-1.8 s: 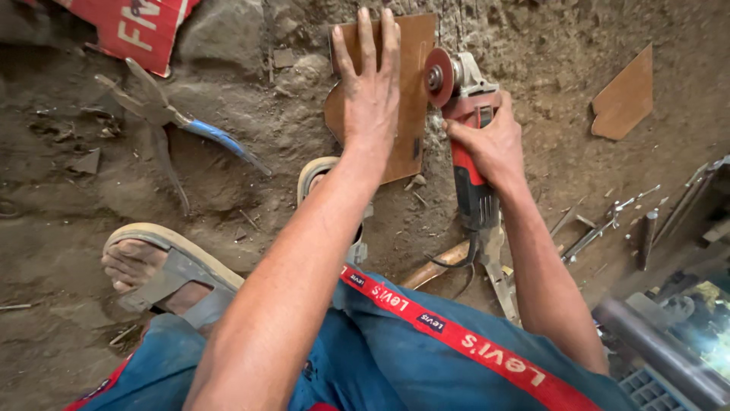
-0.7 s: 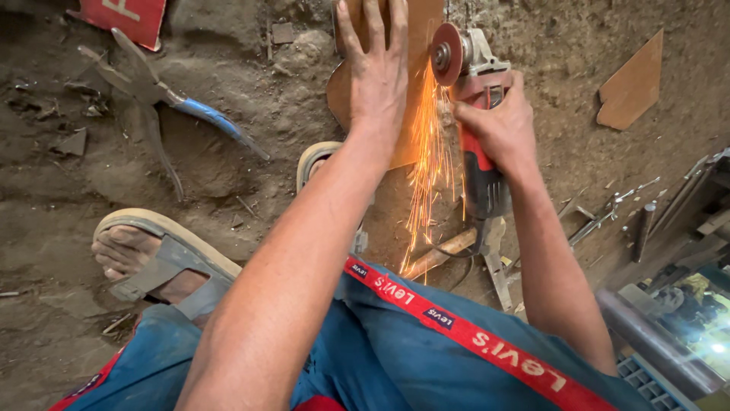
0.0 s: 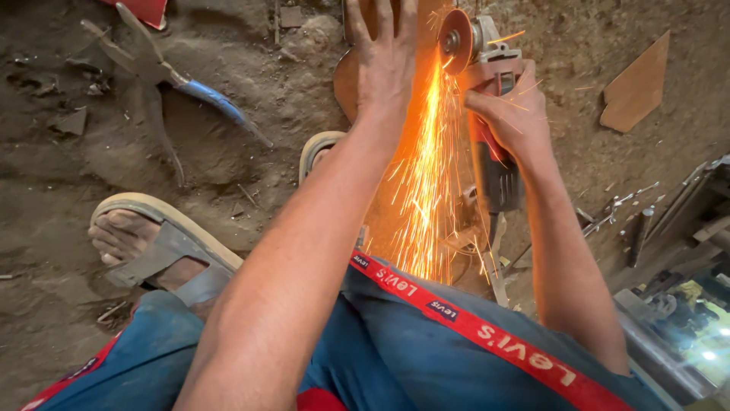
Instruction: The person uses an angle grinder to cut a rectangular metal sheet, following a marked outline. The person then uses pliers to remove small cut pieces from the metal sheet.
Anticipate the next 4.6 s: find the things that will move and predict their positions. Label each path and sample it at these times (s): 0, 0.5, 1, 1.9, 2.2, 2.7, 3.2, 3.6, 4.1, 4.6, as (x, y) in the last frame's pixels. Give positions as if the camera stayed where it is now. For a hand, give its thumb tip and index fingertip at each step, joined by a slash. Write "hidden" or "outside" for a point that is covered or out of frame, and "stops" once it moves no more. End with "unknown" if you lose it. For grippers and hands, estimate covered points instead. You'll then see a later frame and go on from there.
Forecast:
red and black angle grinder: (490, 110) (490, 108) (489, 107) (500, 97) (498, 102) (502, 126) (507, 147) (505, 156) (496, 165) (511, 146)
rusty metal sheet with marked slots: (406, 66) (407, 68) (407, 69) (409, 63) (406, 68) (411, 89) (417, 107) (441, 52) (456, 24) (458, 35)
left hand: (385, 58)/(403, 3) (381, 59)/(409, 2) (382, 56)/(407, 2) (386, 56)/outside (386, 52)/outside (409, 112)/outside (408, 52)/(399, 9) outside (383, 45)/outside (395, 92)/outside
right hand: (469, 98)/(507, 73) (469, 100)/(508, 73) (469, 96)/(509, 65) (475, 87)/(519, 55) (475, 87)/(520, 56) (484, 100)/(514, 80) (497, 122)/(522, 110) (498, 135)/(528, 119) (487, 143)/(511, 130) (502, 119)/(530, 106)

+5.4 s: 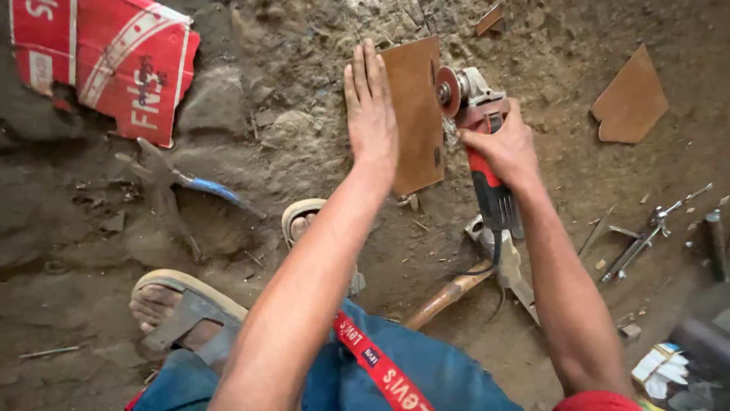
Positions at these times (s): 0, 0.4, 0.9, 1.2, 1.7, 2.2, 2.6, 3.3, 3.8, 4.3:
red and black angle grinder: (484, 146) (479, 143) (475, 138) (476, 139) (476, 135) (477, 134) (479, 134) (484, 131) stops
left hand: (373, 103)/(376, 53) (377, 100)/(389, 49) (376, 104)/(391, 49) (378, 104)/(390, 50) (377, 104)/(391, 49) (379, 106)/(392, 51) (377, 109)/(392, 53) (354, 137)/(393, 59) (364, 137)/(395, 60) (372, 119)/(390, 62)
right hand: (460, 138)/(491, 115) (457, 131)/(489, 107) (456, 127)/(485, 101) (455, 129)/(484, 103) (455, 129)/(484, 102) (460, 127)/(487, 98) (459, 127)/(489, 99) (461, 126)/(498, 96) (463, 124)/(498, 91) (462, 119)/(490, 93)

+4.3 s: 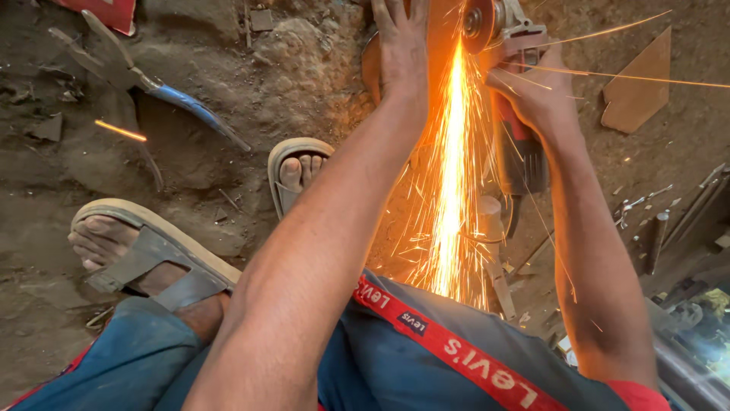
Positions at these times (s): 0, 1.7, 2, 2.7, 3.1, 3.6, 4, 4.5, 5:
red and black angle grinder: (513, 89) (512, 80) (515, 77) (479, 238) (496, 234) (483, 221) (472, 219) (473, 182) (486, 74)
rusty metal sheet with marked slots: (433, 48) (432, 55) (433, 58) (436, 68) (438, 113) outside outside outside outside
left hand: (386, 60)/outside (385, 62)/(407, 2) unknown
right hand: (493, 76)/(527, 51) (490, 70)/(532, 38) (491, 63)/(536, 33) (477, 226)/(494, 214) (496, 223)/(503, 208) (485, 211)/(497, 192) (472, 207)/(487, 184) (463, 161)/(488, 136) (469, 62)/(506, 29)

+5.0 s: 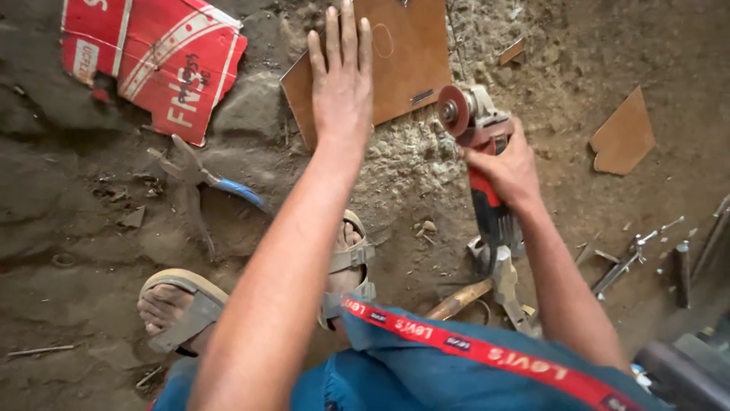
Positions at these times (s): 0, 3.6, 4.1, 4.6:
red and black angle grinder: (481, 162) (469, 138) (472, 136) (482, 141)
rusty metal sheet with marked slots: (376, 63) hidden hidden (379, 80)
right hand: (467, 153)/(495, 128) (452, 132)/(479, 108) (457, 126)/(482, 103) (464, 127)/(484, 107)

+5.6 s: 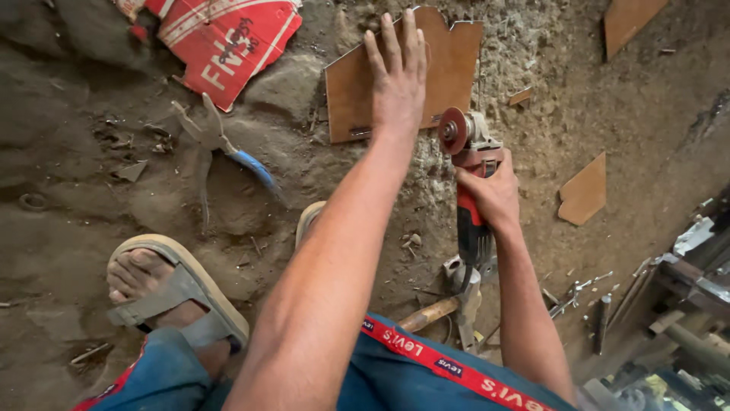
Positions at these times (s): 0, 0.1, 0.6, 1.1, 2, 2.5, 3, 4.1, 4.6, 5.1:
red and black angle grinder: (472, 185) (467, 183) (461, 178) (463, 175) (475, 237) (451, 286) (474, 221) (464, 202) stops
rusty metal sheet with marked slots: (405, 78) (402, 80) (399, 79) (393, 80) (415, 87) (470, 123) (464, 108) (454, 100) (451, 105) (453, 110)
left hand: (401, 81)/(419, 28) (410, 75)/(418, 27) (407, 82)/(418, 31) (409, 87)/(419, 42) (407, 102)/(396, 31) (446, 124)/(446, 70) (389, 170)/(419, 89) (380, 122)/(413, 76) (377, 122)/(414, 77) (378, 105)/(400, 69)
right hand: (458, 170)/(481, 157) (454, 170)/(478, 156) (445, 166)/(471, 148) (449, 164)/(475, 148) (468, 225)/(488, 211) (444, 272)/(462, 263) (460, 211)/(485, 191) (449, 193)/(472, 177) (447, 193)/(473, 178) (450, 196)/(481, 177)

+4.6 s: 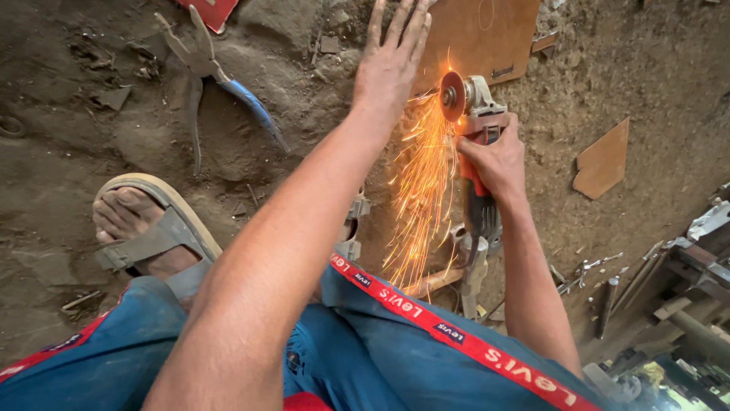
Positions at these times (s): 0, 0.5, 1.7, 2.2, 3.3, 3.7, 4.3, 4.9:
red and black angle grinder: (477, 153) (479, 155) (464, 154) (457, 150) (462, 150) (471, 197) (477, 209) (471, 205)
rusty metal sheet with marked slots: (470, 41) (473, 52) (469, 25) (463, 33) (472, 45) (490, 78) (520, 73) (520, 73)
left hand: (388, 59)/(430, 5) (391, 42)/outside (386, 88)/(417, 6) (382, 72)/(420, 6) (388, 69)/(424, 12) (415, 112)/(438, 47) (450, 279)/(432, 227) (364, 228)/(376, 220)
right hand: (460, 140)/(489, 125) (463, 142)/(498, 124) (449, 142)/(481, 122) (443, 141)/(473, 124) (441, 144)/(454, 148) (469, 179)/(494, 157) (510, 223)/(477, 207) (452, 207)/(488, 195)

